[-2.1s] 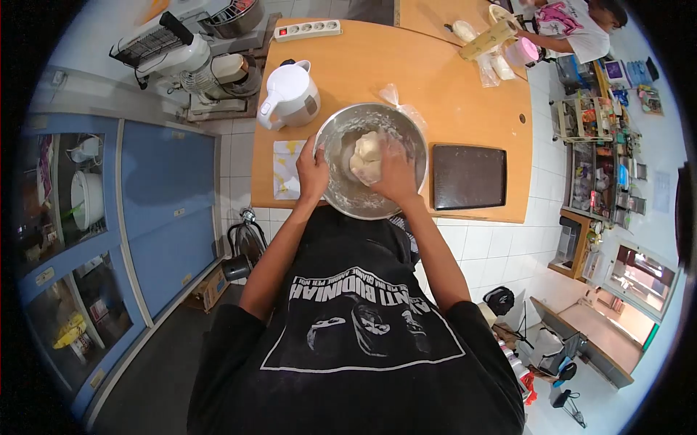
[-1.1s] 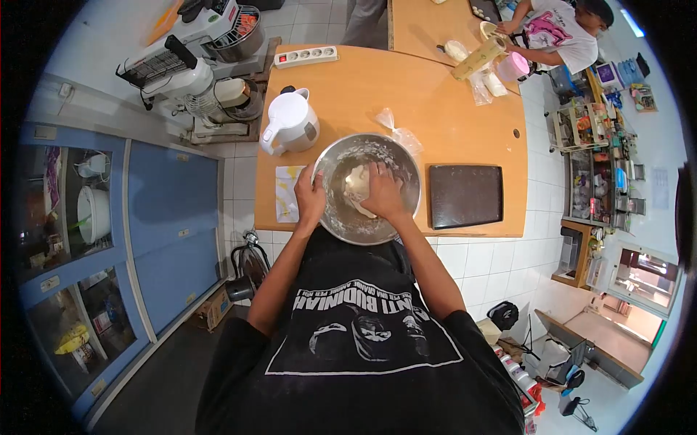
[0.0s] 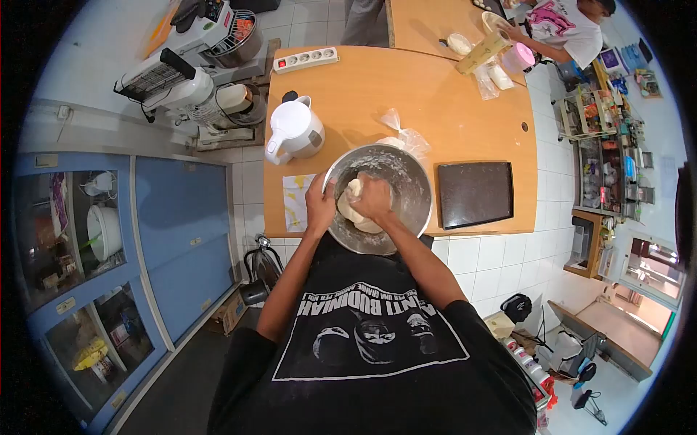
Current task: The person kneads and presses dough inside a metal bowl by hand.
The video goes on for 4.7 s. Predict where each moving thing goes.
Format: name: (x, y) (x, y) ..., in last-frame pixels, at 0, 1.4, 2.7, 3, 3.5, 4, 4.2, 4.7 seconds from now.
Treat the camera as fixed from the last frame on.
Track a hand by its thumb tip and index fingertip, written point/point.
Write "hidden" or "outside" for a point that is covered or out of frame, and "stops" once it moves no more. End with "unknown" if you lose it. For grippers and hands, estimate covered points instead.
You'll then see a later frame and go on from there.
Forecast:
pale dough ball: (360, 206) (361, 208) (372, 208) (364, 208) (369, 201) (380, 214) (375, 218) (377, 209)
right hand: (347, 192)/(360, 186) (360, 200)/(364, 178) (376, 200)/(384, 167) (350, 204)/(351, 181) (358, 190)/(360, 172) (376, 209)/(382, 189) (371, 225)/(372, 193) (361, 201)/(373, 187)

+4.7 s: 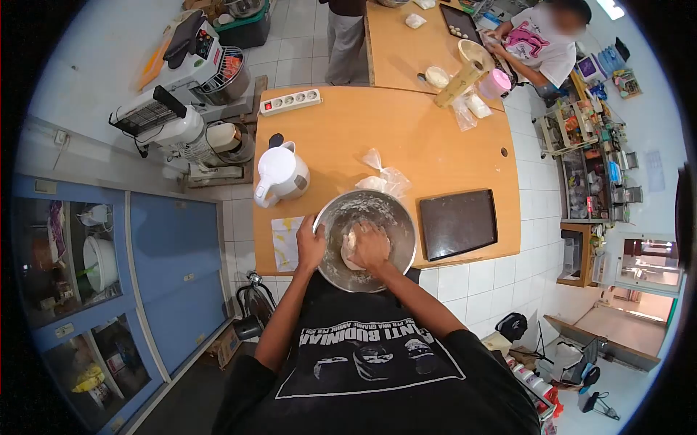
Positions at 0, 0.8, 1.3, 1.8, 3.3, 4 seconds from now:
left hand: (322, 221)/(320, 212) (322, 228)/(318, 211) (378, 263)/(375, 227) (367, 255)/(373, 229) (371, 261)/(348, 214) (346, 228)/(340, 206)
right hand: (346, 241)/(356, 228) (348, 259)/(354, 236) (396, 220)/(389, 211) (385, 228)/(383, 221) (366, 233)/(365, 214) (358, 239)/(361, 216)

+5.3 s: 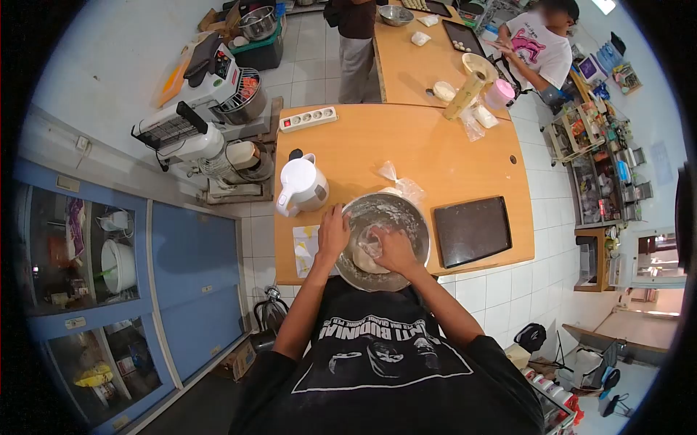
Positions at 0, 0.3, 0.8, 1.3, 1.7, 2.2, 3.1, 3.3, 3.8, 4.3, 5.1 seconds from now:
right hand: (365, 252)/(370, 237) (378, 272)/(365, 243) (374, 261)/(369, 236) (366, 237)/(374, 227) (371, 266)/(366, 233) (358, 257)/(359, 231) (377, 263)/(378, 243) (367, 252)/(373, 244) (367, 240)/(373, 227) (377, 257)/(369, 225) (365, 240)/(371, 232)

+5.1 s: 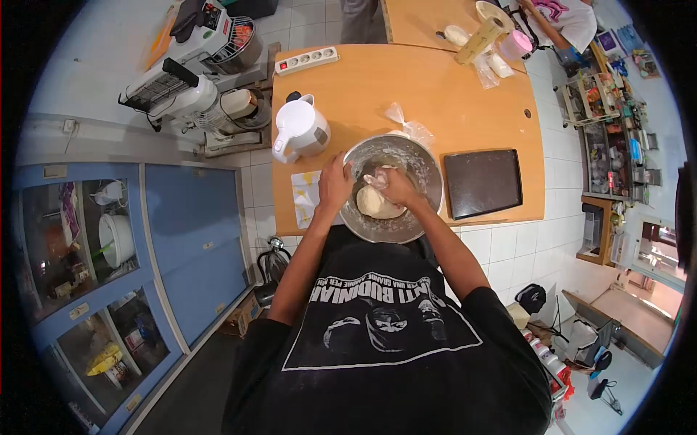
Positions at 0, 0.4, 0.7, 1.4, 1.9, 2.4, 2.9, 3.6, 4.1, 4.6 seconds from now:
right hand: (370, 187)/(376, 178) (380, 192)/(382, 160) (391, 195)/(384, 172) (374, 200)/(374, 176) (367, 191)/(375, 176) (374, 201)/(378, 178) (378, 224)/(371, 194) (374, 216)/(369, 181) (388, 210)/(395, 185) (373, 195)/(377, 181)

